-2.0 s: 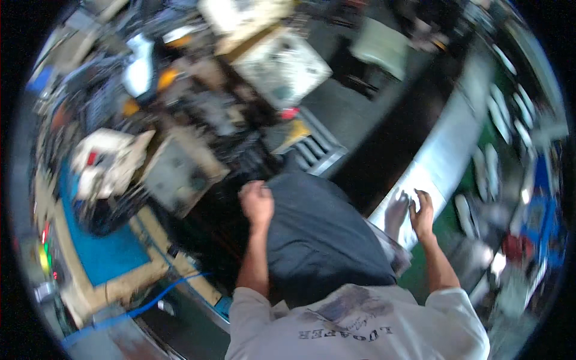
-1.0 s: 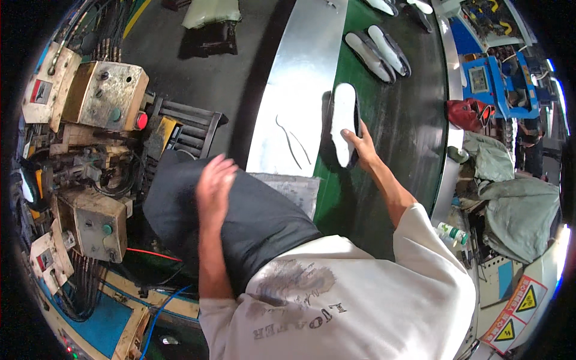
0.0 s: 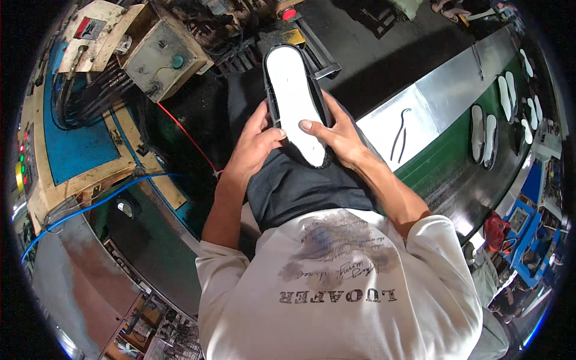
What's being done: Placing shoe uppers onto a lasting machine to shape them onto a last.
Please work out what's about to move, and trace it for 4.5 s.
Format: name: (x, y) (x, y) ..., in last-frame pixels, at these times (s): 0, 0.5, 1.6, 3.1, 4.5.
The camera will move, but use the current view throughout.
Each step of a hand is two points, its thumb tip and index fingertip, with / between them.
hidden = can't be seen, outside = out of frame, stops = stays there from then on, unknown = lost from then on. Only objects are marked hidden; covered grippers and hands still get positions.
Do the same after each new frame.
black shoe with white insole: (294, 104) (302, 112) (300, 125) (323, 123) (296, 128)
left hand: (284, 129)/(284, 99) (293, 149)/(287, 108) (289, 96)/(276, 77) (299, 93)/(295, 76) (278, 106)/(269, 74)
right hand: (301, 126)/(313, 92) (308, 134)/(316, 102) (291, 117)/(297, 73) (313, 95)/(306, 69) (313, 166)/(317, 112)

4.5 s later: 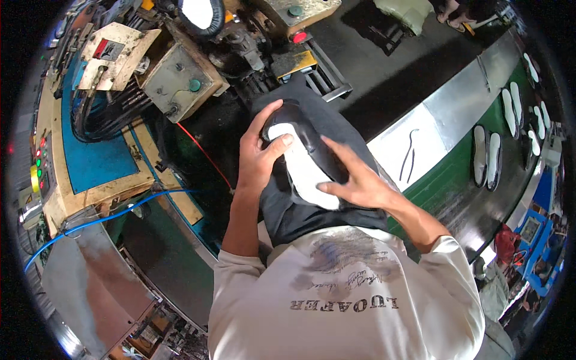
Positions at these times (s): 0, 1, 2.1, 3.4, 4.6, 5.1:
black shoe with white insole: (304, 160) (315, 159) (322, 154) (323, 159) (311, 135) (312, 142)
left hand: (289, 136)/(280, 105) (291, 128)/(299, 105) (303, 136)/(302, 105) (311, 132)/(304, 110) (311, 166)/(301, 138) (275, 109)/(275, 105)
right hand: (322, 191)/(325, 139) (321, 141)/(322, 108) (312, 138)/(319, 100) (318, 137)/(313, 102) (336, 191)/(313, 160) (343, 194)/(318, 176)

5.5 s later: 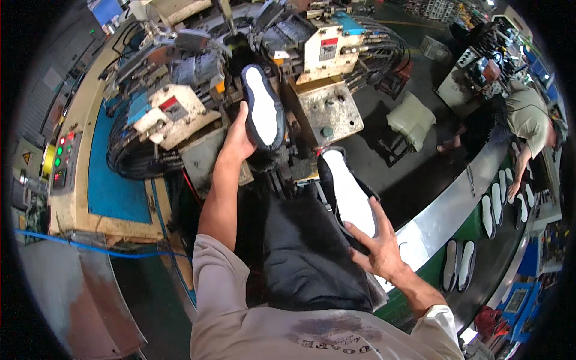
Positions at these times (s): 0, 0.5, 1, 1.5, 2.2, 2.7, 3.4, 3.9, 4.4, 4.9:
black shoe with white insole: (349, 195) (267, 95) (258, 98) (246, 65) hidden hidden hidden hidden (239, 62) (239, 62)
black shoe with white insole: (262, 106) (207, 182) (235, 234) (257, 204) (253, 185) (300, 220) (297, 244) (165, 281) (154, 275) (144, 269)
black shoe with white insole: (451, 265) (451, 265) (451, 265) (451, 265) (451, 265) (451, 265) (451, 265) (451, 265) (439, 263) (442, 269)
left hand: (247, 106)/(256, 108) (186, 213)/(224, 189) (218, 245)/(250, 236) (240, 215)/(265, 211) (249, 203)/(249, 187) (306, 246)/(277, 205) (309, 271)/(276, 235) (184, 282)/(164, 277) (208, 256)/(207, 246) (257, 232)/(257, 221)
right hand: (353, 251)/(346, 226) (274, 145)/(262, 115) (266, 145)/(252, 119) (244, 99)/(237, 76) (248, 101)/(249, 76) (316, 224)/(311, 207) (296, 260)/(307, 226) (368, 229)/(365, 225) (434, 273)/(438, 271) (433, 280)/(449, 271)

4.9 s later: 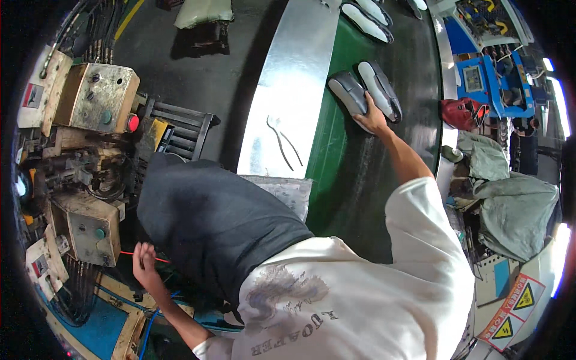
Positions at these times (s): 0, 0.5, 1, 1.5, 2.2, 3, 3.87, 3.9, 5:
black shoe with white insole: (352, 100) (260, 130) (142, 272) (128, 310) (118, 316) (140, 275) (129, 305) (133, 304) (144, 256)
left hand: (144, 253)/(138, 243) (248, 155)/(228, 129) (193, 245)/(174, 224) (145, 238)/(138, 215) (149, 242)/(140, 218) (161, 221)/(156, 202) (194, 282)/(136, 247) (194, 277)/(141, 247) (188, 232)/(179, 213)
right hand: (354, 116)/(365, 94) (288, 125)/(278, 118) (190, 210)/(190, 204) (163, 249)/(148, 204) (160, 244)/(140, 201) (164, 217)/(156, 189) (202, 239)/(172, 212) (202, 237)/(171, 213) (201, 232)/(166, 205)

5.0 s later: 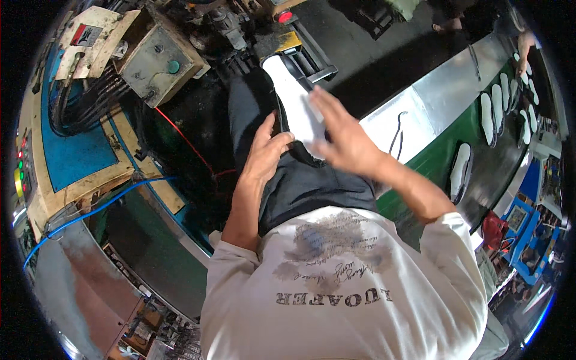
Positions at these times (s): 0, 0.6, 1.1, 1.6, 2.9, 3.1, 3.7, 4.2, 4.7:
black shoe with white insole: outside outside outside (147, 27) (227, 100) (230, 87) (212, 81) (255, 86) (276, 82)
black shoe with white insole: (294, 108) (297, 97) (330, 59) outside outside outside hidden hidden hidden
left hand: (291, 133)/(289, 111) (261, 64)/(261, 59) outside (99, 45)/(165, 5) (194, 98)/(233, 83) (199, 82)/(235, 70) (182, 80)/(218, 66) (242, 82)/(248, 68) (271, 116)/(256, 76)
right hand: (315, 142)/(312, 94) (317, 150)/(295, 124) (342, 108)/(332, 73) outside outside outside (167, 7)/outside (269, 75)/(274, 60) (303, 80)/(282, 88)

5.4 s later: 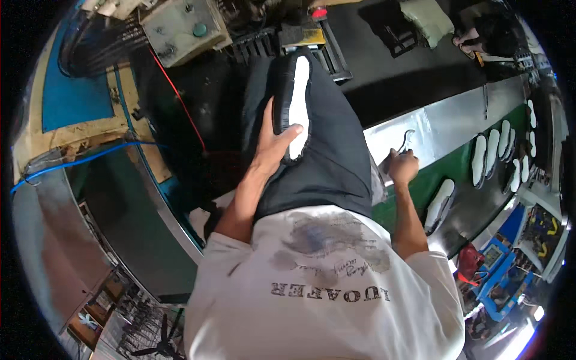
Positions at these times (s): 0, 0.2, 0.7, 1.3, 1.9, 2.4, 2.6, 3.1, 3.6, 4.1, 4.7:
black shoe with white insole: (294, 106) (300, 107) (297, 107) (303, 99) (305, 101) (257, 110) (309, 110) (325, 129) (320, 125) (312, 125) (312, 118)
metal lasting pliers: (403, 148) (403, 155) (318, 131) (353, 124) (326, 135) (373, 121) (374, 123) (359, 99) (378, 84) (352, 98) (388, 113)
left hand: (301, 130)/(280, 96) (307, 144)/(282, 102) (297, 146)/(276, 102) (308, 145)/(285, 99) (306, 149)/(283, 104) (242, 120)/(253, 68) (327, 94)/(322, 61) (331, 137)/(322, 87) (321, 135)/(311, 88) (319, 134)/(307, 92) (297, 144)/(303, 94)
right hand: (395, 152)/(412, 150) (409, 153)/(403, 150) (333, 139)/(336, 127) (354, 141)/(362, 128) (336, 147)/(340, 136) (354, 138)/(356, 131) (362, 140)/(360, 137) (367, 119)/(371, 111) (376, 106)/(382, 100) (361, 119)/(362, 111) (376, 130)/(382, 124)

